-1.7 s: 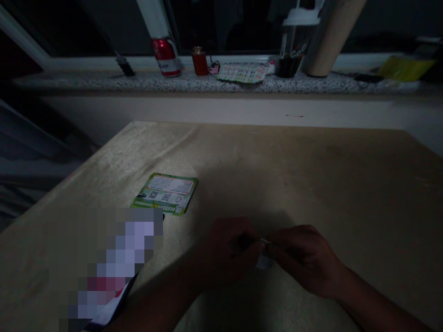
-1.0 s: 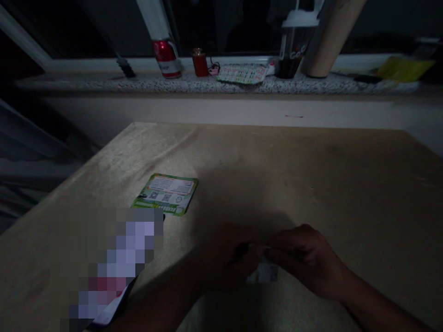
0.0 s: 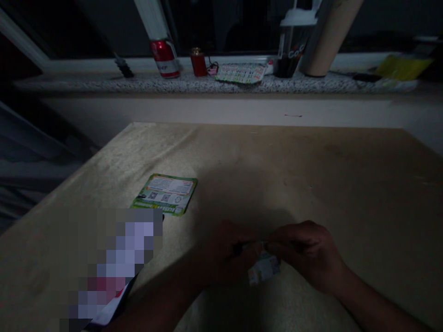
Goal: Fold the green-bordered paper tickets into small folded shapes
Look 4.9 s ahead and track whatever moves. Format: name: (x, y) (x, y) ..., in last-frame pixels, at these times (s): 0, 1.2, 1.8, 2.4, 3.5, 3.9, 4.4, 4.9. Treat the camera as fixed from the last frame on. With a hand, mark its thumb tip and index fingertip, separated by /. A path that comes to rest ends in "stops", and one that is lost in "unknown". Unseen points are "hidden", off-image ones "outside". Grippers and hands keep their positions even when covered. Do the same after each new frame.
small folded printed paper ticket: (264, 265) (261, 255) (260, 245) (268, 252) (261, 275) (257, 262) (257, 247) (266, 231)
left hand: (264, 249)/(245, 265) (262, 242)/(263, 268) (259, 226)/(246, 254) (264, 249)/(246, 266) (269, 260)/(239, 272) (262, 247)/(241, 267) (257, 233)/(251, 261) (255, 223)/(261, 241)
right hand: (266, 246)/(263, 252) (265, 249)/(262, 252) (269, 248)/(259, 240) (266, 254)/(262, 255) (266, 263)/(266, 272) (265, 253)/(265, 258) (267, 244)/(263, 249) (270, 235)/(268, 237)

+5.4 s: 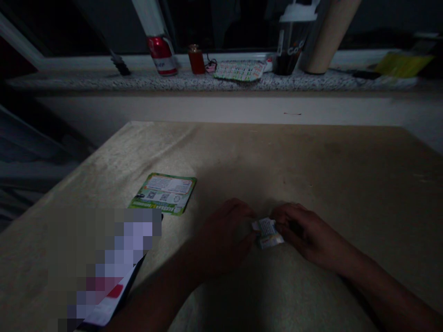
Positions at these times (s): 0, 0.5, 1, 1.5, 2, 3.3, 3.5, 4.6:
left hand: (252, 237)/(256, 221) (255, 251)/(258, 240) (256, 236)/(255, 235) (254, 223)/(253, 226) (254, 222)/(249, 225) (259, 229)/(260, 222) (259, 229)/(261, 222) (259, 226)/(263, 226)
right hand: (278, 227)/(273, 227) (275, 247)/(274, 243) (278, 233)/(273, 235) (275, 224)/(274, 228) (273, 220)/(276, 229) (273, 223)/(276, 227) (275, 224)/(277, 225) (276, 230)/(275, 230)

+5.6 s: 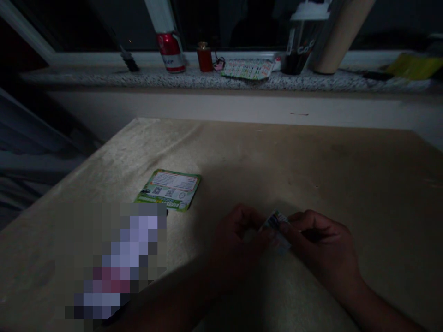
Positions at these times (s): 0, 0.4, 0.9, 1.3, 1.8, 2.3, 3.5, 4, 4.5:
small folded printed paper ticket: (278, 231) (280, 238) (277, 233) (279, 230) (278, 237) (280, 230) (283, 245) (281, 231) (280, 214)
left hand: (274, 230)/(260, 229) (279, 238)/(259, 235) unknown
right hand: (280, 228)/(290, 239) (277, 229)/(279, 238) (277, 228)/(278, 238) (277, 238)/(282, 253) (281, 238)/(283, 260) (275, 241)/(279, 250) (278, 241)/(278, 245) (281, 229)/(284, 214) (277, 232)/(282, 238)

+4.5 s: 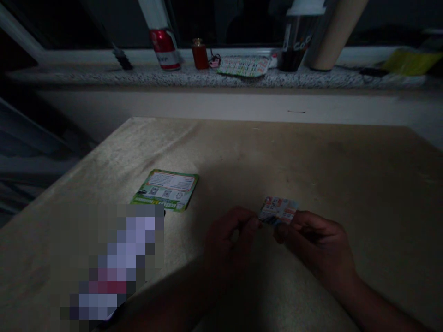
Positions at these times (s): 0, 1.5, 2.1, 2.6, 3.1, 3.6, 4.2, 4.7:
small folded printed paper ticket: (278, 212) (276, 230) (278, 238) (276, 225) (270, 221) (272, 225) (269, 230) (273, 240)
left hand: (255, 222)/(260, 228) (263, 239)/(271, 234) (270, 253)/(286, 243) (264, 238)/(272, 235) (261, 227)/(260, 237) (268, 232)/(257, 237) (268, 240)/(275, 225) (269, 247)/(267, 255)
right hand: (276, 230)/(280, 236) (287, 239)/(285, 235) (286, 245)/(283, 241) (284, 242)/(285, 234) (281, 227)/(282, 233) (277, 228)/(283, 239) (280, 223)/(283, 226) (279, 244)/(273, 236)

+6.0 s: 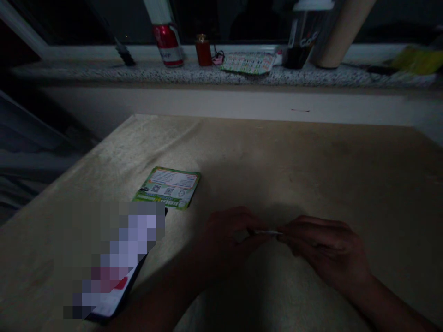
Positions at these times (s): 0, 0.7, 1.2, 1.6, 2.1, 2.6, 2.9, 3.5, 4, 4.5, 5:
small folded printed paper ticket: (269, 232) (266, 223) (265, 220) (265, 220) (269, 223) (275, 222) (280, 223) (282, 231) (273, 226) stops
left hand: (269, 238)/(269, 236) (267, 230)/(269, 220) (267, 234)/(267, 214) (266, 233)/(269, 213) (265, 236)/(273, 213) (271, 241)/(274, 214) (268, 230)/(277, 223) (272, 238)/(275, 235) (265, 243)/(277, 231) (268, 242)/(279, 233) (279, 246)/(270, 214)
right hand: (282, 237)/(273, 237) (284, 236)/(281, 234) (279, 236)/(277, 228) (277, 237)/(269, 224) (282, 233)/(274, 223) (287, 231)/(274, 231) (291, 228)/(276, 233) (277, 246)/(274, 248) (275, 244)/(270, 237) (272, 245)/(270, 218) (269, 242)/(267, 229)

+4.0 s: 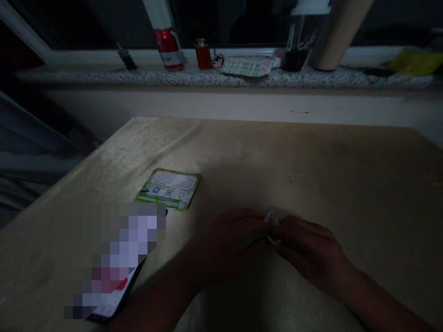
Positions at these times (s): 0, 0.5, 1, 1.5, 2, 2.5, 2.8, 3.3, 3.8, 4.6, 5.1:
small folded printed paper ticket: (272, 227) (272, 227) (271, 225) (271, 225) (272, 228) (275, 231) (272, 236) (276, 240) (271, 225) (274, 240) (273, 230)
left hand: (264, 244)/(276, 231) (267, 243)/(277, 234) (277, 246)/(269, 215) (268, 228)/(272, 227) (270, 232)/(273, 230) (271, 232)/(278, 237) (273, 232)/(278, 242) (276, 235)/(273, 236) (278, 237)/(274, 225) (280, 246)/(283, 241) (278, 238)/(274, 230)
right hand: (274, 245)/(269, 238) (271, 246)/(269, 219) (268, 242)/(266, 230) (265, 240)/(269, 249) (265, 240)/(274, 255) (265, 241)/(276, 258) (270, 240)/(277, 259) (283, 244)/(278, 248) (275, 245)/(278, 227) (278, 243)/(280, 246) (281, 228)/(283, 242)

